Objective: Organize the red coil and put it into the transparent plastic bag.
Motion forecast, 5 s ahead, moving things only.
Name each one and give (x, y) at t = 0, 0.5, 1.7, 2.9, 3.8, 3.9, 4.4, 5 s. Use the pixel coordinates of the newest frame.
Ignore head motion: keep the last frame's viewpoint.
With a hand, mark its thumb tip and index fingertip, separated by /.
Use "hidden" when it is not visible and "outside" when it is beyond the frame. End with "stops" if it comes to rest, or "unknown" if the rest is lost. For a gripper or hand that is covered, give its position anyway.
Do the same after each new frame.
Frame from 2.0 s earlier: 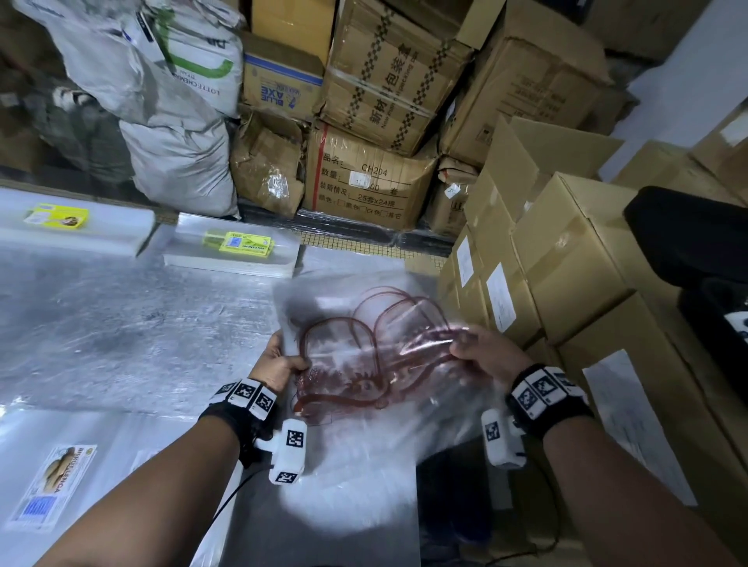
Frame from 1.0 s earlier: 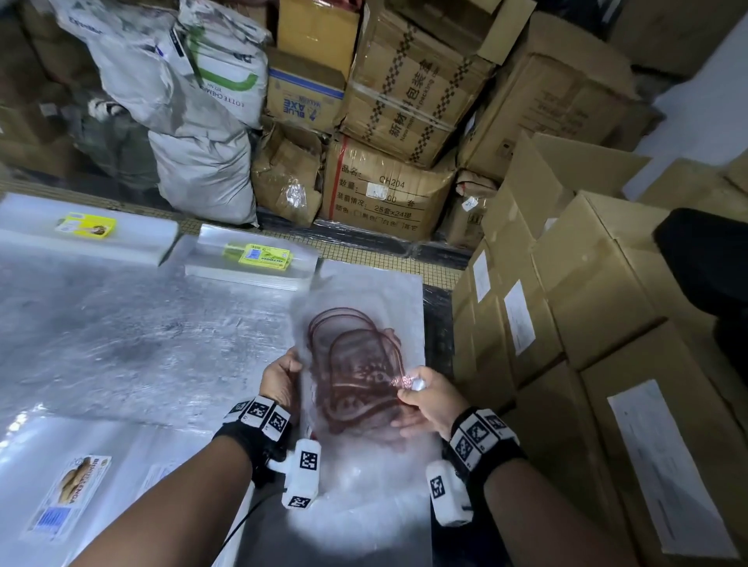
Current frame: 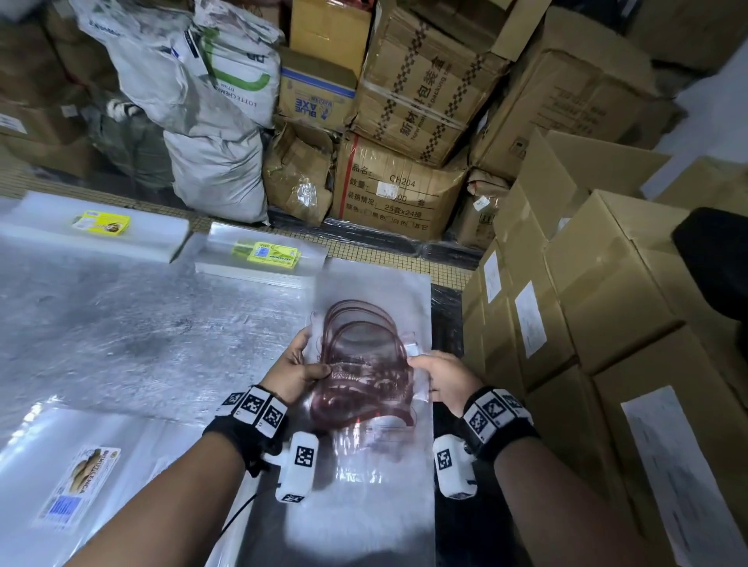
stack of clear plastic bags with red coil pattern: (365, 374) (361, 385) (377, 404) (376, 378) (379, 355) (378, 358) (371, 385) (371, 385)
left hand: (328, 378)/(328, 332) (328, 368)/(329, 340) (380, 271)/(412, 229) (345, 338)/(329, 352) (336, 369)/(347, 354) (336, 369)/(345, 363) (334, 381)/(341, 390) (339, 404)/(350, 367)
right hand: (400, 360)/(408, 360) (402, 368)/(400, 360) (412, 385)/(411, 366) (408, 385)/(407, 352) (407, 367)/(408, 339) (406, 371)/(409, 339) (409, 392)/(401, 381) (409, 402)/(399, 366)

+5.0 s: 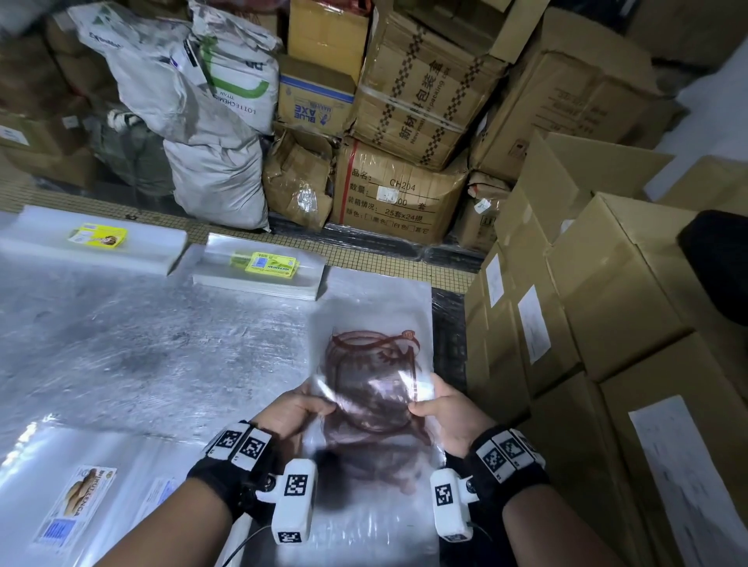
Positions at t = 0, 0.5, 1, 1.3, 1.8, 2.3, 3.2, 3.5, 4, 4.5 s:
stack of clear plastic bags with red coil pattern: (372, 397) (377, 356) (384, 330) (371, 401) (372, 418) (371, 401) (361, 401) stops
left hand: (338, 419)/(350, 380) (336, 375)/(350, 340) (339, 347)/(346, 337) (328, 412)/(330, 407) (333, 419)/(352, 424) (324, 465)/(342, 386) (319, 437)/(322, 414) (323, 434)/(326, 393) (317, 432)/(330, 391) (325, 430)/(327, 384)
right hand: (411, 414)/(400, 378) (412, 371)/(412, 330) (419, 349)/(423, 308) (406, 413)/(402, 374) (411, 444)/(413, 382) (416, 437)/(415, 378) (422, 420)/(426, 415) (418, 461)/(425, 455) (429, 474)/(430, 457) (438, 464)/(434, 441)

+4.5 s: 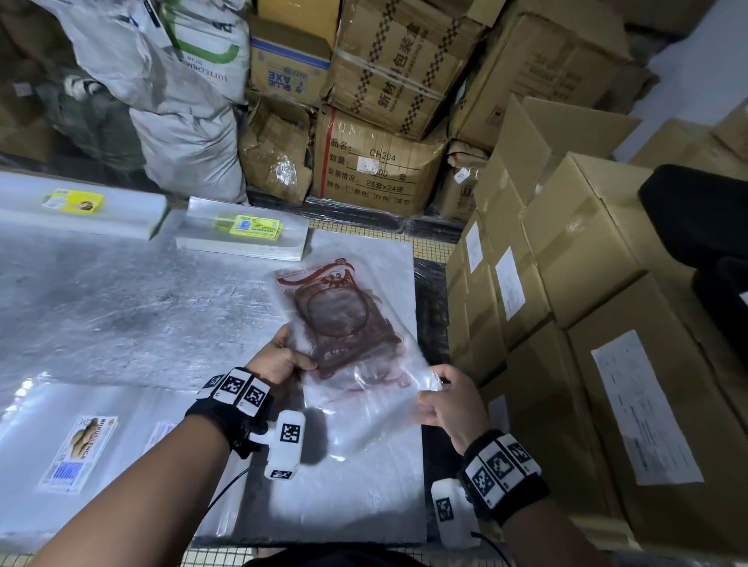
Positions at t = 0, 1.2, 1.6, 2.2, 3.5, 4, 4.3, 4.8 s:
stack of clear plastic bags with red coil pattern: (351, 345) (345, 341) (342, 335) (341, 345) (336, 331) (336, 334) (334, 336) (340, 341)
left hand: (316, 375)/(316, 335) (310, 368)/(294, 333) (315, 370)/(293, 336) (324, 377)/(280, 324) (314, 357)/(306, 342) (315, 370)/(299, 357) (312, 369)/(300, 357) (321, 374)/(315, 353)
right hand: (422, 399)/(417, 379) (417, 396)/(411, 373) (415, 388)/(415, 363) (420, 413)/(409, 404) (404, 379)/(396, 354) (400, 371)/(394, 358) (401, 337)/(403, 351) (379, 328)/(379, 344)

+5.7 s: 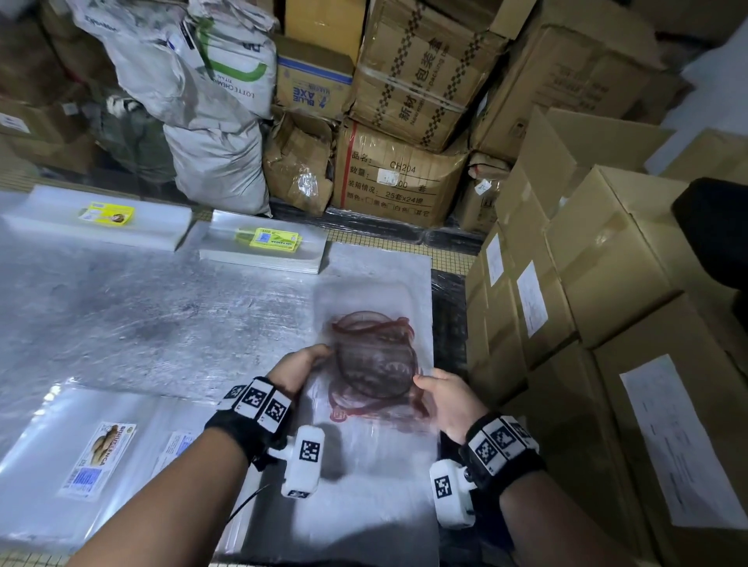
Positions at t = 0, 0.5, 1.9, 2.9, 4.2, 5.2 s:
stack of clear plastic bags with red coil pattern: (372, 365) (380, 368) (376, 370) (373, 353) (386, 369) (382, 367)
left hand: (337, 351)/(341, 357) (340, 379)/(336, 345) (334, 352)/(341, 347) (335, 352)/(344, 316) (358, 296)/(356, 257) (351, 326)/(335, 331)
right hand: (417, 385)/(409, 385) (426, 385)/(423, 375) (416, 358)/(417, 359) (409, 348)/(410, 328) (398, 358)/(407, 335) (415, 365)/(418, 331)

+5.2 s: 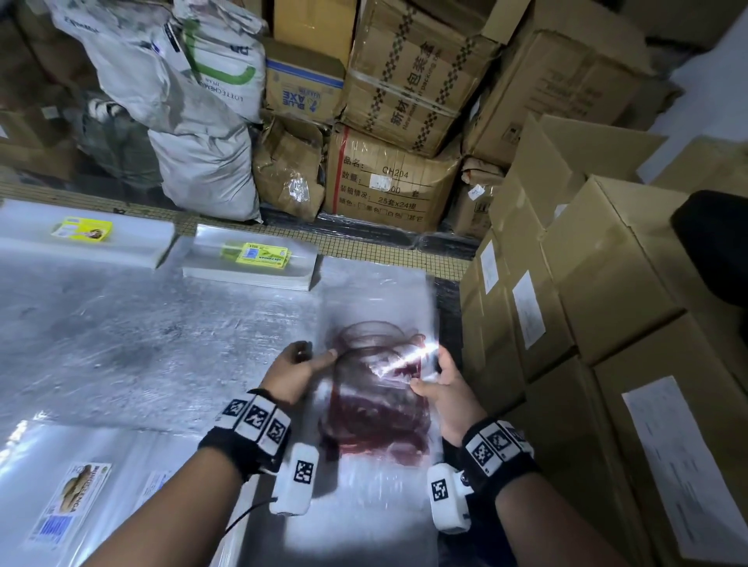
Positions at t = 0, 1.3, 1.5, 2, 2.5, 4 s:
stack of clear plastic bags with red coil pattern: (376, 392) (372, 375) (375, 338) (370, 399) (376, 410) (373, 409)
left hand: (344, 351)/(327, 353) (336, 386)/(350, 349) (340, 357)/(353, 315) (334, 408)/(332, 400) (335, 430)/(340, 428) (335, 405)/(347, 378)
right hand: (412, 388)/(414, 352) (406, 391)/(411, 334) (408, 355)/(428, 309) (398, 418)/(401, 366) (412, 439)/(418, 382) (410, 430)/(402, 381)

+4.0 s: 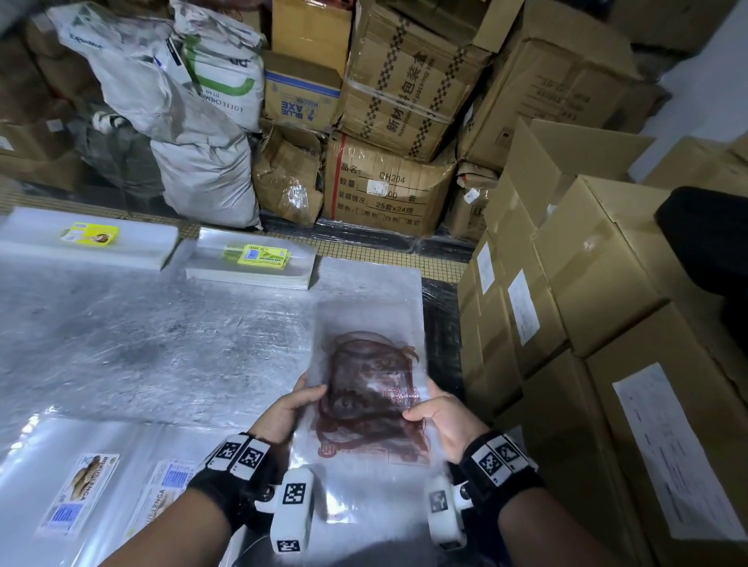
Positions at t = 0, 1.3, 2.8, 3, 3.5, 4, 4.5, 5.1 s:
stack of clear plastic bags with red coil pattern: (370, 400) (370, 390) (369, 387) (368, 387) (372, 384) (371, 384) (369, 382) (355, 382)
left hand: (334, 395)/(345, 371) (334, 424)/(337, 361) (329, 389)/(331, 356) (334, 379)/(331, 356) (342, 379)/(344, 351) (336, 384)/(340, 350) (338, 383)/(344, 345) (321, 386)/(332, 370)
right hand: (408, 421)/(398, 374) (415, 436)/(404, 368) (398, 379)/(403, 375) (403, 391)/(398, 375) (405, 382)/(407, 360) (401, 364)/(404, 366) (393, 371)/(400, 349) (393, 380)/(395, 378)

